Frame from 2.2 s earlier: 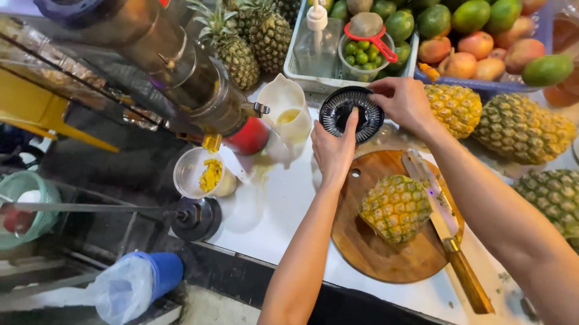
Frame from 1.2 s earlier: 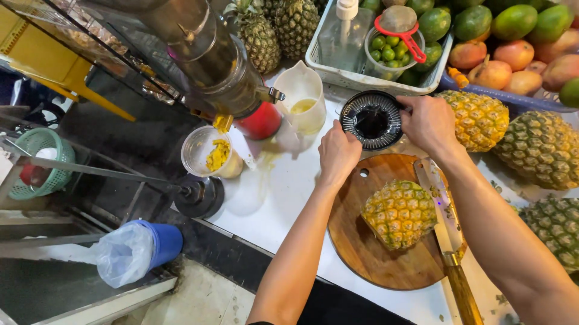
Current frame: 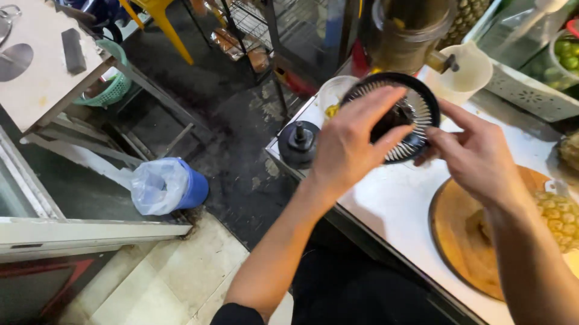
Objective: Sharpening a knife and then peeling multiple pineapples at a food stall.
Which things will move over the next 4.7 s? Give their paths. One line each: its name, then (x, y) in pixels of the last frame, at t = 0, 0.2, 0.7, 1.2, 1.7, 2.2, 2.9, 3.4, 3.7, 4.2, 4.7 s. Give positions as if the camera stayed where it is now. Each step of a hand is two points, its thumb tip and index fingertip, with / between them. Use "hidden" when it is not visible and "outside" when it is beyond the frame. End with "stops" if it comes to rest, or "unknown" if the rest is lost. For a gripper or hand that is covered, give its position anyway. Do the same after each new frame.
black citrus juicer top with clear jug: (391, 117) (305, 99) (299, 123) (301, 122) (303, 124) (295, 130) stops
long knife with wooden handle: (572, 271) (572, 271) (572, 271) (572, 271) (572, 271) (572, 271) (574, 261) outside outside (569, 293) (562, 305)
small yellow crownless pineapple: (543, 222) (543, 222) (543, 222) (543, 222) (543, 222) (543, 222) (543, 222) (515, 227) (527, 230) (514, 226) (515, 236)
left hand: (405, 130)/(400, 87) (302, 113)/(298, 74) (290, 129)/(285, 103) (296, 126)/(285, 103) (301, 128)/(301, 99) (306, 127)/(300, 94) (549, 277)/(538, 200) (545, 222)/(555, 184) outside/(577, 187) (555, 264)/(552, 202) (551, 270)/(550, 213)
right hand: (428, 134)/(423, 100) (330, 119)/(334, 85) (311, 134)/(315, 106) (310, 136)/(319, 112) (323, 132)/(349, 104) (349, 153)/(361, 132) (563, 302)/outside outside/(569, 304) outside outside/(559, 312) outside

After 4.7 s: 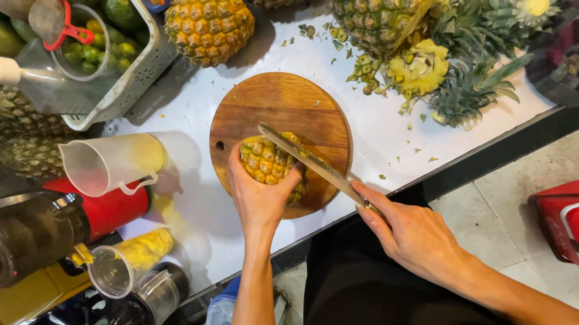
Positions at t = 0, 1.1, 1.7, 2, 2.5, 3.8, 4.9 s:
long knife with wooden handle: (331, 174) (308, 171) (289, 167) (353, 117) (317, 166) (322, 168) (308, 157)
small yellow crownless pineapple: (271, 164) (258, 174) (247, 176) (217, 175) (277, 162) (263, 170) (271, 161)
left hand: (296, 169)/(243, 144) (274, 181)/(235, 148) (237, 185)/(199, 148) (231, 172)/(199, 153) (294, 165)/(248, 139) (265, 167)/(241, 140) (297, 175)/(243, 140)
right hand: (365, 212)/(357, 181) (340, 204)/(328, 181) (317, 190)/(309, 180) (368, 162)/(361, 149) (355, 211)/(351, 181) (350, 204)/(337, 184) (343, 200)/(338, 169)

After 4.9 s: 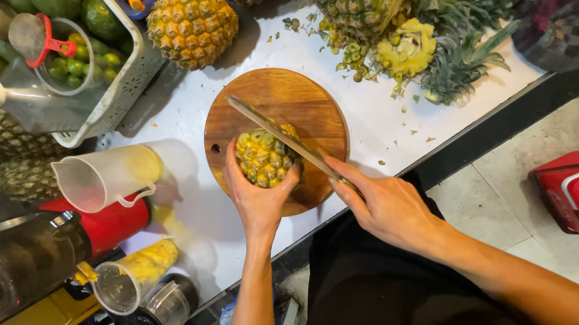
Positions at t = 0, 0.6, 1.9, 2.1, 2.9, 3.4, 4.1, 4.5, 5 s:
long knife with wooden handle: (302, 149) (315, 162) (303, 157) (308, 161) (278, 148) (279, 149) (311, 154) (320, 117) (332, 117)
small yellow crownless pineapple: (266, 160) (258, 164) (260, 156) (259, 157) (251, 172) (246, 173) (200, 293) (165, 175) (142, 134)
left hand: (293, 170)/(236, 140) (281, 172)/(228, 142) (288, 151)/(230, 133) (280, 159)/(231, 138) (262, 176)/(221, 140) (240, 189)/(220, 148) (207, 307)/(150, 295) (179, 167)/(111, 173) (154, 79)/(110, 92)
right hand: (342, 190)/(334, 160) (349, 194)/(333, 171) (342, 198)/(331, 166) (344, 201)/(337, 168) (323, 182)/(307, 161) (316, 184)/(310, 162) (339, 162)/(351, 178) (345, 142)/(335, 130) (360, 147)/(350, 134)

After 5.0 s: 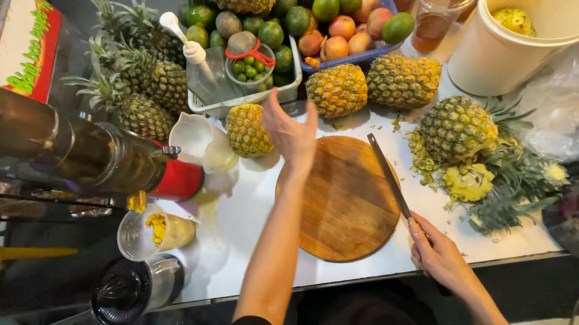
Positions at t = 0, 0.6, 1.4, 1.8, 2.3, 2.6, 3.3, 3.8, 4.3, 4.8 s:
long knife with wooden handle: (398, 197) (408, 201) (398, 209) (386, 231) (386, 236) (381, 229) (379, 224) (412, 216) (390, 227) (373, 193)
orange-green crownless pineapple: (337, 91) (336, 100) (338, 205) (341, 202) (345, 202) (336, 202) (326, 202) (305, 183) (351, 194) (338, 198)
left hand: (308, 103)/(272, 95) (331, 81)/(316, 115) (365, 217)/(326, 170) (359, 222)/(329, 172) (361, 222)/(334, 172) (351, 219)/(330, 171) (339, 215)/(321, 169) (324, 199)/(291, 151) (367, 215)/(340, 165) (357, 212)/(330, 163)
right hand: (413, 229)/(403, 218) (427, 238)/(419, 224) (413, 244)/(402, 222) (413, 278)/(405, 253) (412, 279)/(405, 256) (408, 271)/(400, 250) (403, 258)/(385, 243) (418, 243)/(411, 227) (413, 273)/(408, 248) (399, 236)/(385, 219)

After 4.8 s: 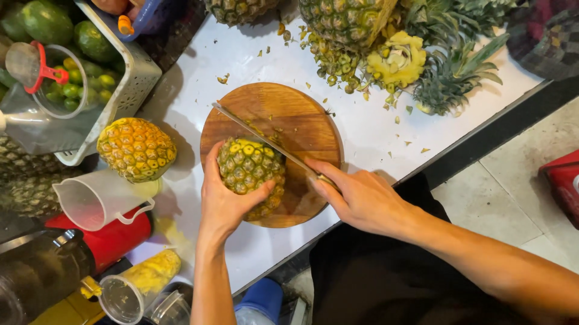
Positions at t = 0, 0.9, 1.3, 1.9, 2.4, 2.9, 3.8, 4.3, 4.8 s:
long knife with wooden handle: (282, 151) (305, 156) (325, 177) (286, 150) (306, 163) (339, 120) (297, 150) (312, 171) (278, 148)
orange-green crownless pineapple: (252, 176) (241, 167) (263, 166) (263, 168) (249, 170) (217, 164) (261, 160) (252, 170) (244, 175)
left hand: (274, 185)/(224, 140) (267, 170)/(208, 136) (291, 169)/(230, 139) (288, 175)/(232, 139) (273, 183)/(232, 133) (214, 161)/(176, 131) (289, 169)/(232, 132) (269, 184)/(229, 136) (257, 192)/(221, 137)
right hand: (327, 187)/(313, 167) (344, 195)/(334, 167) (368, 223)/(358, 189) (332, 189)/(324, 160) (344, 195)/(325, 174) (361, 164)/(353, 148) (341, 193)/(334, 162) (350, 204)/(338, 175) (317, 179)/(304, 168)

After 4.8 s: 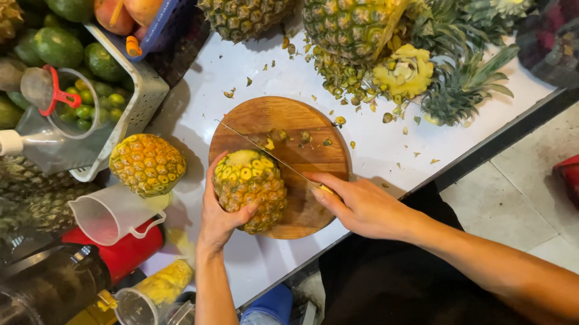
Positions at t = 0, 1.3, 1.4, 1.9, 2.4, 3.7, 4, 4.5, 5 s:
long knife with wooden handle: (283, 163) (319, 178) (325, 185) (321, 184) (289, 165) (311, 172) (320, 182) (293, 157) (343, 160)
orange-green crownless pineapple: (250, 190) (277, 180) (279, 180) (270, 185) (262, 190) (272, 181) (268, 184) (264, 183) (230, 193)
left hand: (264, 207)/(227, 153) (309, 194)/(248, 154) (310, 193)/(249, 153) (297, 197)/(239, 162) (288, 207)/(227, 167) (298, 184)/(235, 156) (289, 187)/(232, 158) (286, 187)/(230, 152) (247, 192)/(201, 168)
right hand: (322, 194)/(309, 182) (366, 223)/(350, 191) (371, 229)/(355, 198) (362, 225)/(353, 194) (332, 203)/(318, 180) (353, 218)/(347, 182) (355, 222)/(347, 189) (338, 195)/(322, 173) (354, 198)/(341, 172)

